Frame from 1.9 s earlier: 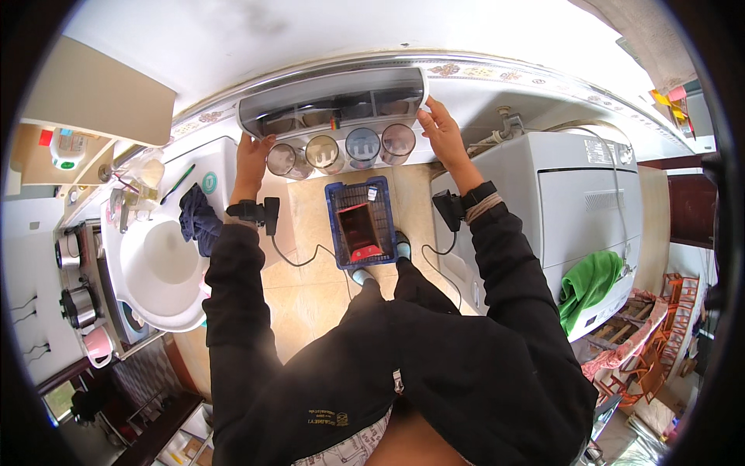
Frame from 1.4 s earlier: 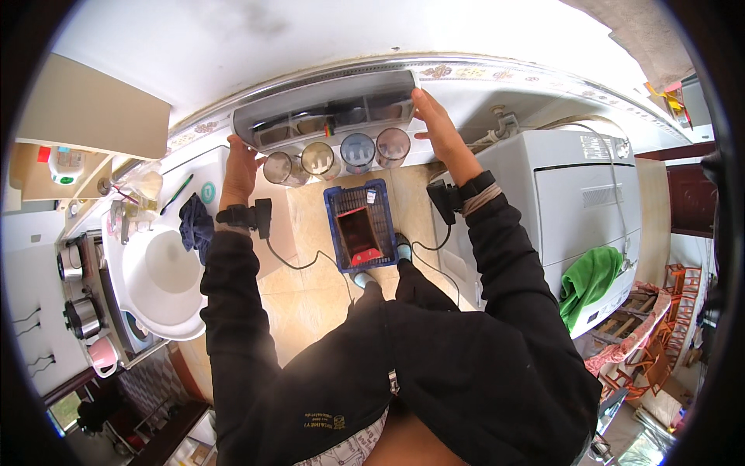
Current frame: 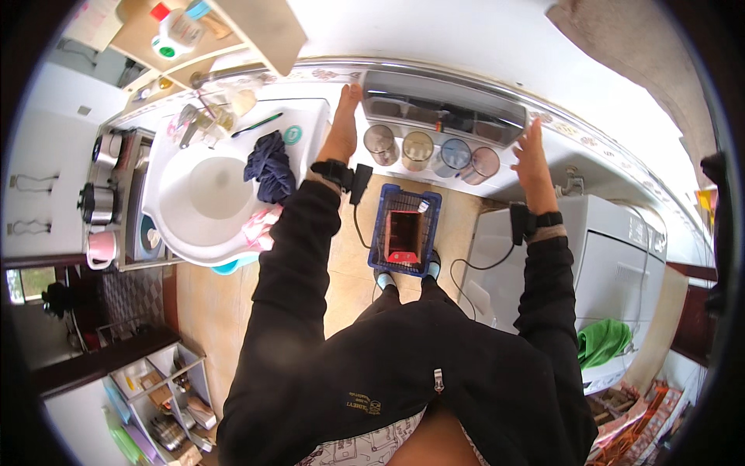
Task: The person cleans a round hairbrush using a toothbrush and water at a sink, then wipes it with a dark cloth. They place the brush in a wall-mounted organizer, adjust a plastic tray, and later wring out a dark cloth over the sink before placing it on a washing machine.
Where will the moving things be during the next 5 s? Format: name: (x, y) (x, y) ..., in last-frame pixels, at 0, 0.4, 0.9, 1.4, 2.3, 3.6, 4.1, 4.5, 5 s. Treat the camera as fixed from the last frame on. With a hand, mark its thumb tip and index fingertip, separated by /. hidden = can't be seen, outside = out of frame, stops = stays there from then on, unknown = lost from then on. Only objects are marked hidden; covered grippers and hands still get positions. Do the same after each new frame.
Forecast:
green and black toothbrush: (257, 125) (257, 125) (257, 125) (259, 123) (338, 218) hidden (323, 178) (343, 146) (334, 161)
left hand: (350, 91)/(353, 88) (301, 196)/(267, 175) (297, 221)/(262, 207) (278, 320)/(261, 308) (321, 212)/(318, 198) (248, 153)/(242, 147) (241, 147)/(225, 142) (267, 156)/(251, 144) (286, 168)/(274, 145)
right hand: (539, 125)/(529, 125) (540, 167)/(545, 148) (329, 209)/(324, 201) (284, 118)/(278, 112) (362, 243)/(361, 243) (293, 206)/(281, 191) (356, 189)/(350, 182) (381, 172)/(373, 167) (361, 186)/(361, 183)

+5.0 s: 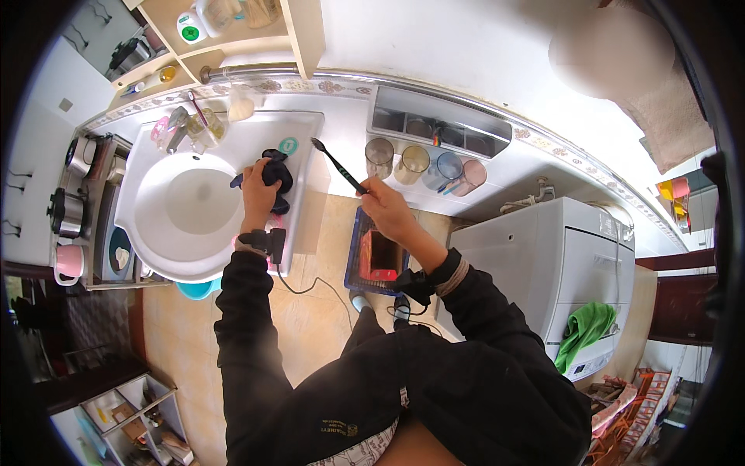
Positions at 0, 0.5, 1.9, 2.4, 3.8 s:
green and black toothbrush: (342, 169) (373, 181) (411, 224) (467, 203) (504, 220)
left hand: (278, 180)/(268, 156) (279, 184)/(270, 159) (278, 176)/(259, 147) (301, 224)/(291, 202) (297, 257)/(291, 241)
right hand: (364, 195)/(363, 192) (397, 201)/(397, 195) (432, 237)/(433, 231) (462, 227)/(463, 226) (494, 223)/(494, 224)

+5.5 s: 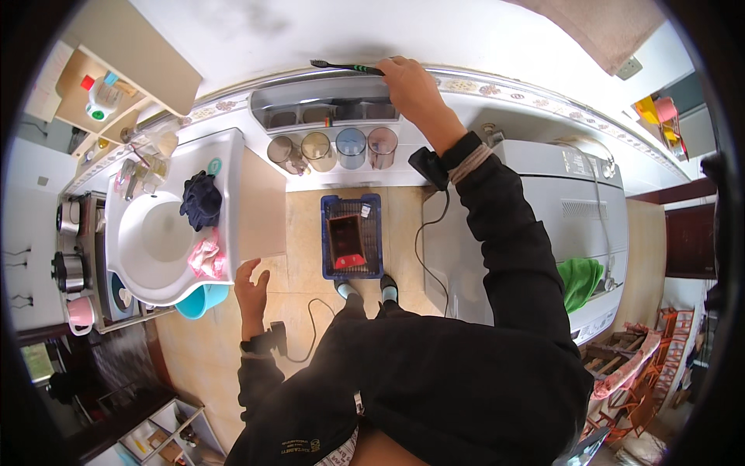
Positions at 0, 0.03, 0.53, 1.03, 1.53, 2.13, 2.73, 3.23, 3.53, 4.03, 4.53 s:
green and black toothbrush: (353, 68) (349, 68) (325, 69) (304, 136) (262, 210) (143, 162) (137, 121) (134, 114) stops
pink and white cloth: (208, 255) (208, 255) (208, 255) (208, 255) (208, 255) (208, 255) (208, 255) (208, 255) (208, 255) (214, 259) (176, 273)
left hand: (266, 273)/(258, 261) (265, 275)/(257, 262) (262, 289)/(253, 278) (271, 277)/(262, 267) (286, 261)/(278, 246) (267, 296)/(259, 285) (257, 317)/(250, 309) (264, 328)/(257, 318) (248, 315)/(239, 303) (231, 262)/(199, 244) (175, 284)/(166, 271)
right hand: (390, 78)/(384, 73) (387, 76)/(381, 72) (365, 73)/(357, 65) (335, 143)/(331, 130) (294, 225)/(290, 213) (155, 167)/(163, 153) (147, 86)/(150, 100) (197, 164)/(200, 166) (265, 263)/(258, 247) (225, 250)/(214, 234) (195, 268)/(187, 256)

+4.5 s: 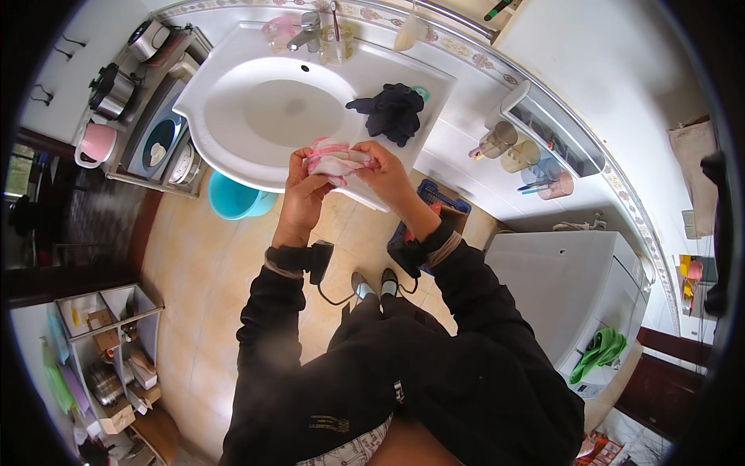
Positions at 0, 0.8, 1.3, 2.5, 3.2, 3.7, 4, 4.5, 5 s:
pink and white cloth: (338, 161) (323, 184) (303, 174) (298, 130) (272, 110) (294, 118) (291, 113) (305, 92) (305, 105)
left hand: (327, 171)/(316, 149) (276, 172)/(306, 187) (276, 186)/(282, 181) (262, 169)/(270, 166) (257, 117)/(275, 110) (275, 103)/(291, 109) (294, 111)/(292, 114) (254, 164)/(263, 165) (254, 136)/(261, 135)
right hand: (354, 170)/(352, 152) (345, 191)/(345, 161) (324, 147)/(320, 163) (307, 123)/(307, 115) (265, 115)/(268, 101) (277, 97)/(273, 101) (287, 91)/(282, 108) (298, 67)/(302, 80) (298, 86)/(302, 92)

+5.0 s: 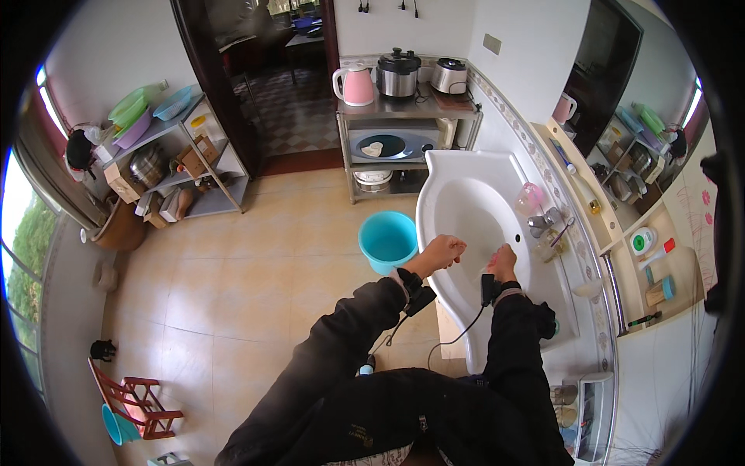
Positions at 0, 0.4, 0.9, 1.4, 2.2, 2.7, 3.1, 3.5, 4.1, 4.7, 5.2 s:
pink and white cloth: (495, 259) (486, 269) (472, 215) (493, 223) (529, 201) (460, 181) (393, 166) (370, 150) (379, 103) stops
left hand: (464, 247)/(464, 249) (473, 254)/(475, 246) (374, 246)/(382, 243) (266, 262)/(274, 259) (257, 275)/(267, 275) (252, 269)/(263, 269) (238, 261)/(247, 260) (231, 283)/(237, 285) (232, 256)/(238, 261) (263, 250)/(272, 254) (400, 297)/(406, 299)
right hand: (503, 242)/(501, 249) (496, 249)/(491, 256) (477, 209)/(473, 207) (498, 212)/(494, 219) (496, 214)/(495, 220) (516, 223)/(515, 234) (405, 173)/(401, 166) (376, 144)/(374, 147) (345, 144)/(347, 147) (389, 282)/(396, 276) (531, 323)/(556, 328)

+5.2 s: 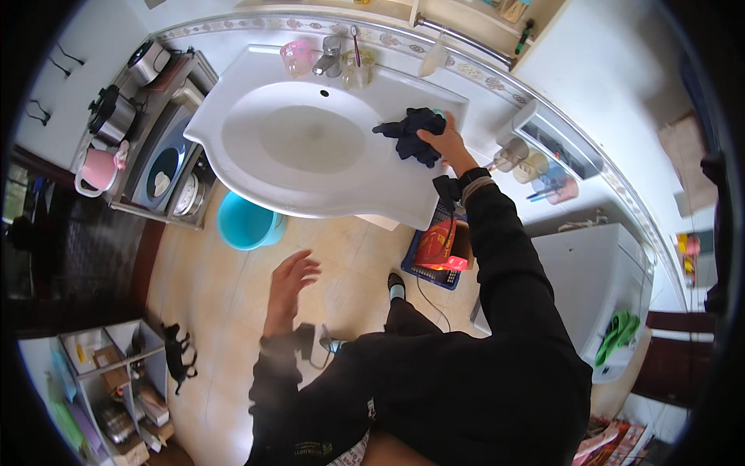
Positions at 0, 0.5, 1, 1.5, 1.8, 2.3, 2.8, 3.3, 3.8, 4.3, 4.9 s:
dark navy cloth: (413, 134) (344, 119) (319, 149) (307, 150) (304, 137) (313, 135) (300, 149) (297, 135) (307, 137) (307, 159) (288, 90)
left hand: (302, 260)/(308, 252) (330, 177)/(321, 173) (313, 176)/(308, 181) (301, 170)/(303, 182) (279, 155)/(297, 145) (284, 147)/(297, 151) (285, 163)/(287, 182) (269, 149)/(292, 142) (282, 145)/(295, 143) (284, 161)/(279, 169) (285, 155)/(291, 161)
right hand: (418, 136)/(442, 117) (352, 130)/(354, 112) (326, 158)/(326, 136) (304, 158)/(308, 149) (296, 156)/(297, 152) (309, 131)/(321, 138) (313, 154)/(323, 136) (291, 158)/(293, 150) (315, 137)/(323, 136) (325, 153)/(319, 144) (274, 85)/(268, 74)

